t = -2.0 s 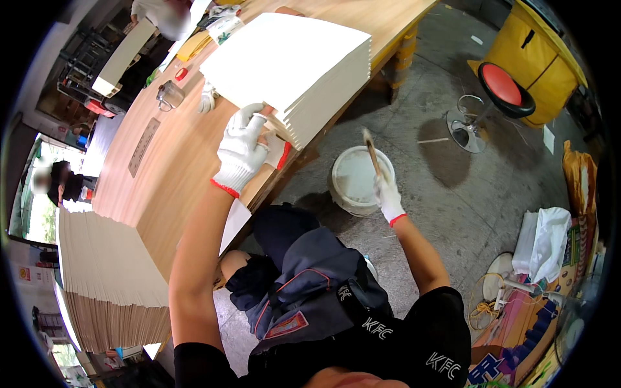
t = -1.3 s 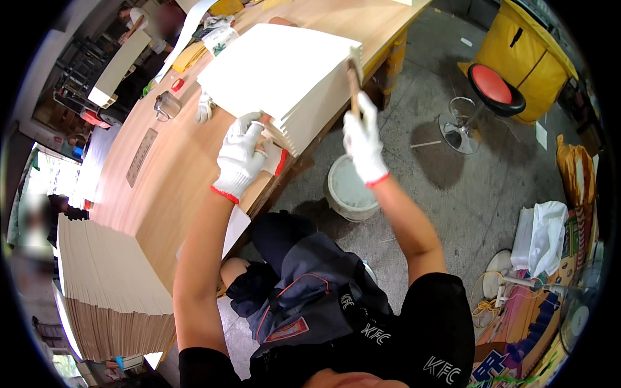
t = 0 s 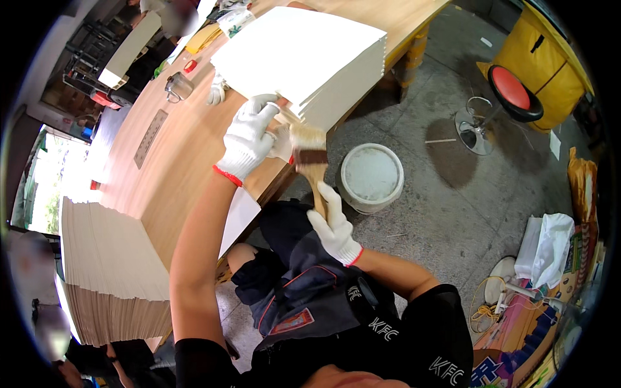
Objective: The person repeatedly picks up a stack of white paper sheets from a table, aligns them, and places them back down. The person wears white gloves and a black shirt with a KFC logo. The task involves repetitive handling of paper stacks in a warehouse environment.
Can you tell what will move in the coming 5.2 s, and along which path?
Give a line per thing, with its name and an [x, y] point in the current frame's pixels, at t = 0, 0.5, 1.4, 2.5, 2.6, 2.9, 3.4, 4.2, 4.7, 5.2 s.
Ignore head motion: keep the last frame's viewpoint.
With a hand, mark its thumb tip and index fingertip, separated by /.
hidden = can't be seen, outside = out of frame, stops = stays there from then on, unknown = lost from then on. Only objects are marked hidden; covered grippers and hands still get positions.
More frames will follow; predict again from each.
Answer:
wooden glue brush: [311, 165] [365, 179] [433, 66] [428, 195] [421, 193] [382, 179] [359, 205] stops
cream paper pad: [296, 52] [295, 46] [295, 50] [296, 58] [301, 55] [303, 53] [282, 40] [185, 190] [191, 190] [190, 192]
left hand: [259, 130]/[279, 104] [259, 87]/[270, 82] [269, 90]/[273, 94] [259, 90]/[263, 92] [266, 88]/[267, 90] [257, 80]/[268, 78] [269, 73]/[279, 72] [178, 232]/[174, 220] [216, 258]/[189, 245] [216, 258]/[192, 247]
right hand: [311, 214]/[323, 185] [368, 206]/[369, 189] [434, 108]/[441, 89] [420, 216]/[421, 219] [415, 213]/[417, 214] [385, 200]/[388, 199] [385, 108]/[378, 104] [224, 164]/[234, 168] [258, 195]/[254, 165] [253, 205]/[251, 168]

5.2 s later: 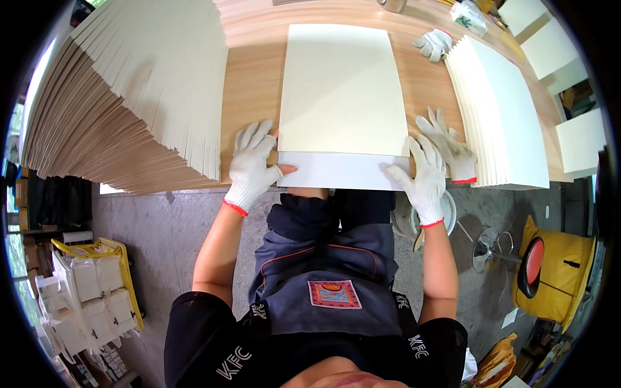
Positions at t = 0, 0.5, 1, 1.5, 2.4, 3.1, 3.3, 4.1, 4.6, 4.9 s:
cream paper pad: [342, 89] [345, 90] [345, 90] [342, 90] [348, 89] [351, 84] [353, 80] [342, 79] stops
stained spare glove with red cuff: [449, 147] [449, 147] [449, 147] [449, 147] [449, 147] [449, 147] [449, 147] [265, 157] [398, 154] [422, 153]
brown printed label strip: hidden hidden hidden hidden [357, 152] [342, 136] [340, 136] [350, 137] [341, 136] [345, 134]
left hand: [292, 168]/[274, 133] [291, 169]/[273, 138] [291, 168]/[273, 138] [292, 166]/[275, 134] [304, 153]/[308, 138] [308, 134]/[351, 113] [309, 132]/[363, 140] [321, 122]/[369, 143] [317, 132]/[366, 140] [334, 162]/[355, 152]
right hand: [389, 169]/[414, 140] [388, 169]/[413, 141] [389, 168]/[414, 140] [390, 167]/[415, 139] [385, 140]/[392, 132] [374, 129]/[385, 127] [384, 125]/[392, 118] [288, 157]/[279, 138] [409, 149]/[396, 131] [420, 134]/[419, 116]

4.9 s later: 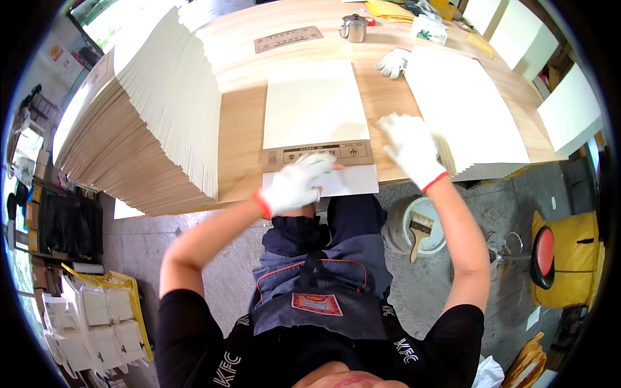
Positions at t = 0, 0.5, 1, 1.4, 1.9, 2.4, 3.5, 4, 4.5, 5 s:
cream paper pad: [313, 109] [318, 107] [325, 98] [286, 35] [95, 34] [128, 61] hidden hidden hidden hidden
cream paper pad: [466, 105] [466, 105] [466, 105] [466, 105] [466, 105] [466, 105] [477, 108] [477, 107] [478, 108] [475, 98]
stained spare glove with red cuff: [390, 163] [425, 158] stops
brown printed label strip: [318, 154] [316, 153] [331, 134] [291, 114] [102, 75] [120, 77] hidden hidden hidden hidden
left hand: [312, 179]/[328, 169] [269, 163]/[276, 160] [273, 131]/[279, 135] [219, 126]/[221, 103] [46, 129]/[54, 124] [71, 129]/[79, 125] [450, 154]/[468, 143] [459, 141]/[466, 138] [464, 124]/[453, 128] [453, 113]/[456, 118]
right hand: [389, 145]/[383, 128] [370, 167]/[361, 150] [365, 106]/[357, 110] [374, 79]/[360, 65] outside [170, 26]/[185, 29] [374, 216]/[369, 215] [435, 204]/[433, 195] [463, 181]/[480, 156] [521, 178]/[528, 163]

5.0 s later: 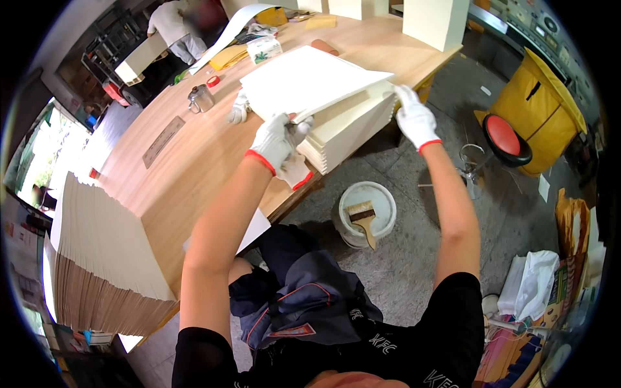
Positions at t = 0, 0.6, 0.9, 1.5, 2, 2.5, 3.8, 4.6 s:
cream paper pad: [312, 81] [191, 184] [196, 197] [190, 202] [192, 203] [192, 201] [195, 200] [190, 205]
left hand: [287, 115]/[295, 115] [173, 226]/[172, 213] [196, 252]/[178, 245] [209, 265]/[184, 251] [210, 267]/[187, 250] [211, 266]/[188, 249] [213, 261]/[183, 240] [213, 274]/[186, 254]
right hand: [398, 107]/[396, 88] [246, 169]/[251, 177] [252, 191]/[260, 174] [259, 222]/[259, 188] [260, 220]/[260, 186] [259, 219]/[260, 185] [250, 193]/[252, 170] [257, 224]/[258, 190]

